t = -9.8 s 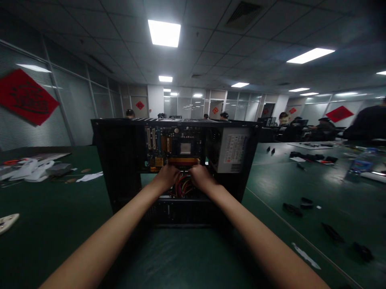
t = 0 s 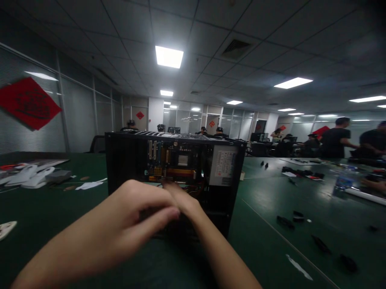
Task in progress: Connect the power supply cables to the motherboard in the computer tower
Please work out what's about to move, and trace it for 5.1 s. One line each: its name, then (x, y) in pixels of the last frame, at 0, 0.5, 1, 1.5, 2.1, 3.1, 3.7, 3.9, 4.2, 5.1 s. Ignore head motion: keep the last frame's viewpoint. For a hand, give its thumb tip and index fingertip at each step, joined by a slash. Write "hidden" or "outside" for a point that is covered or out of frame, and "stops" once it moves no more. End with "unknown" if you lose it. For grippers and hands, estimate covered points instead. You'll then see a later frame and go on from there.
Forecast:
multicolored power cable bundle with black connector: (191, 190) (169, 188) (170, 181) (173, 181) (176, 181) (172, 182) (173, 182) (172, 182) (173, 180) (174, 180)
left hand: (166, 222)/(165, 224) (165, 186)/(166, 178) (170, 173)/(169, 171) (172, 179)/(175, 176) (171, 182)/(166, 171) (170, 191)/(176, 166) (171, 192)/(177, 167) (171, 193)/(177, 168) (170, 188)/(176, 164) (161, 182)/(170, 176)
right hand: (152, 195)/(156, 181) (163, 185)/(166, 183) (168, 171)/(167, 162) (170, 173)/(168, 161) (172, 174)/(165, 158) (172, 189)/(165, 158) (174, 189)/(163, 159) (173, 190)/(162, 160) (173, 185)/(164, 157) (180, 174)/(167, 156)

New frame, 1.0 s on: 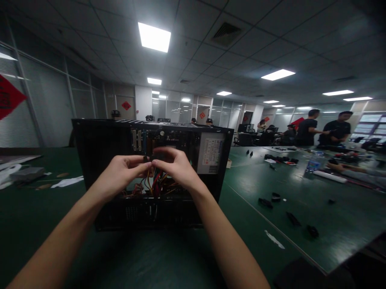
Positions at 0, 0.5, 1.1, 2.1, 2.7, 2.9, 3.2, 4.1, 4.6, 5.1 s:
multicolored power cable bundle with black connector: (156, 173) (157, 173) (160, 173) (157, 174) (157, 174) (156, 174) (157, 172) (160, 172) (166, 181) (169, 183)
left hand: (154, 165)/(155, 163) (156, 171)/(161, 168) (154, 174)/(149, 163) (154, 183)/(160, 157) (155, 185)/(161, 158) (155, 186)/(161, 159) (155, 180)/(160, 155) (144, 174)/(154, 168) (157, 175)/(160, 173) unknown
right hand: (152, 163)/(151, 154) (153, 164)/(151, 152) (154, 165)/(148, 148) (155, 181)/(148, 148) (157, 182)/(146, 149) (156, 182)/(144, 151) (157, 177)/(146, 148) (165, 165)/(151, 147) (173, 175)/(165, 170) (180, 176)/(176, 178)

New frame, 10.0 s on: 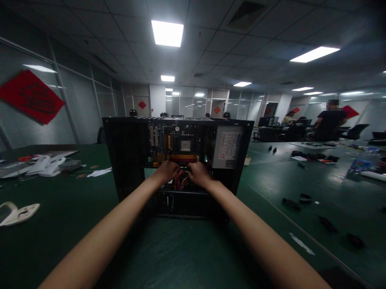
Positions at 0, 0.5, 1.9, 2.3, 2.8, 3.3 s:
left hand: (179, 169)/(180, 171) (180, 169)/(180, 172) (176, 167)/(178, 168) (177, 161)/(176, 167) (188, 200)/(186, 185) (180, 192)/(180, 192)

